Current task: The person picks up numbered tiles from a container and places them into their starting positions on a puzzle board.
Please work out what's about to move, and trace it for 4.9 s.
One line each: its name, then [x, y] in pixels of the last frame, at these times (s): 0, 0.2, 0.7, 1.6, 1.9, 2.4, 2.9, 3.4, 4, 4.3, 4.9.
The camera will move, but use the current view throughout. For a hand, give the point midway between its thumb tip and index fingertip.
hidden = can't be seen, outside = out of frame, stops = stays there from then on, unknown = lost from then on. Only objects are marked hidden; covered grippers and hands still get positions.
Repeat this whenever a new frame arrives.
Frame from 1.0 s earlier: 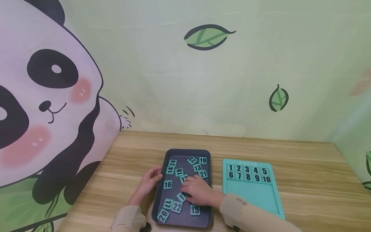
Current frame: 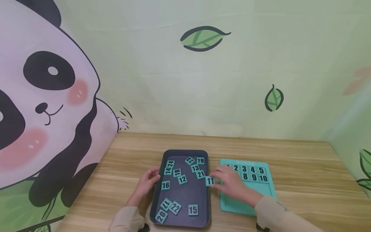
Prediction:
teal number tile 11: [210, 181] [218, 179] [229, 182] stops
teal number tile 12: [182, 180] [182, 180] [182, 180] [182, 180] [182, 180] [182, 180] [182, 180] [183, 180] [189, 179] [198, 179] [227, 179]
right hand: [206, 176] [213, 174] [222, 177] [221, 176] [216, 172] [201, 170] [183, 173] [181, 174] [187, 174] [197, 173] [222, 174]

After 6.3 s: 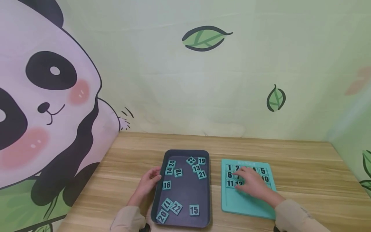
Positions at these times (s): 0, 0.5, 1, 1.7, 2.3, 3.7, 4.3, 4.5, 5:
teal number tile 13: [196, 168] [196, 168] [196, 168] [197, 169] [194, 172] [221, 174] [244, 179] [249, 182] [248, 186]
right hand: [227, 175] [214, 170] [198, 167] [191, 165] [190, 167] [216, 169] [238, 174] [242, 176] [242, 180]

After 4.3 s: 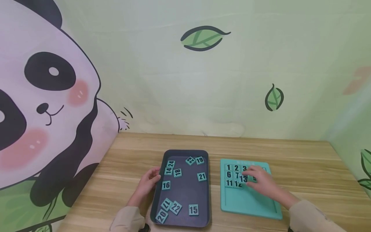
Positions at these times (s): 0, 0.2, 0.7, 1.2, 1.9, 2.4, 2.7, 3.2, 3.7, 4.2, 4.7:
teal number tile 13: [243, 179] [248, 181] [247, 185] [247, 185] hidden hidden hidden [247, 185] stops
teal number tile 14: [168, 171] [168, 171] [168, 171] [168, 171] [168, 171] [168, 171] [168, 171] [168, 171] [169, 171] [171, 177] [176, 183]
right hand: [237, 174] [241, 176] [241, 180] [239, 178] [225, 167] [210, 166] [194, 170] [175, 172] [170, 174] [171, 178] [177, 181]

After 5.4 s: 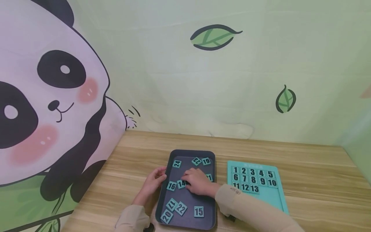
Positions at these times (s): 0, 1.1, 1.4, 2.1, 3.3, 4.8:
teal number tile 14: [181, 184] [211, 185] [225, 183] [255, 182] [265, 190] hidden
right hand: [181, 178] [209, 179] [222, 177] [249, 176] [257, 183] [224, 172]

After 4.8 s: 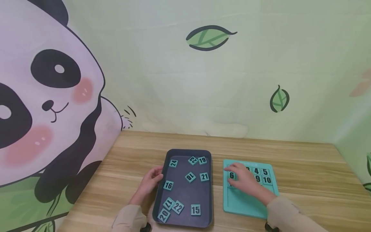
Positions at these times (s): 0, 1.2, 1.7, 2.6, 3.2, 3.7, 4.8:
teal number tile 15: [196, 209] [196, 209] [196, 210] [219, 192] [241, 185] [260, 184] [269, 189]
right hand: [220, 170] [194, 197] [193, 202] [215, 185] [236, 180] [252, 179] [261, 183]

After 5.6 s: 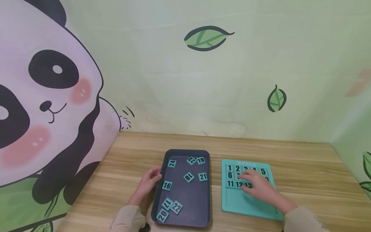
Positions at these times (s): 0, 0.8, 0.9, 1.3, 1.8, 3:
right hand: [232, 177] [198, 175] [193, 176] [176, 181] [169, 190] [173, 183]

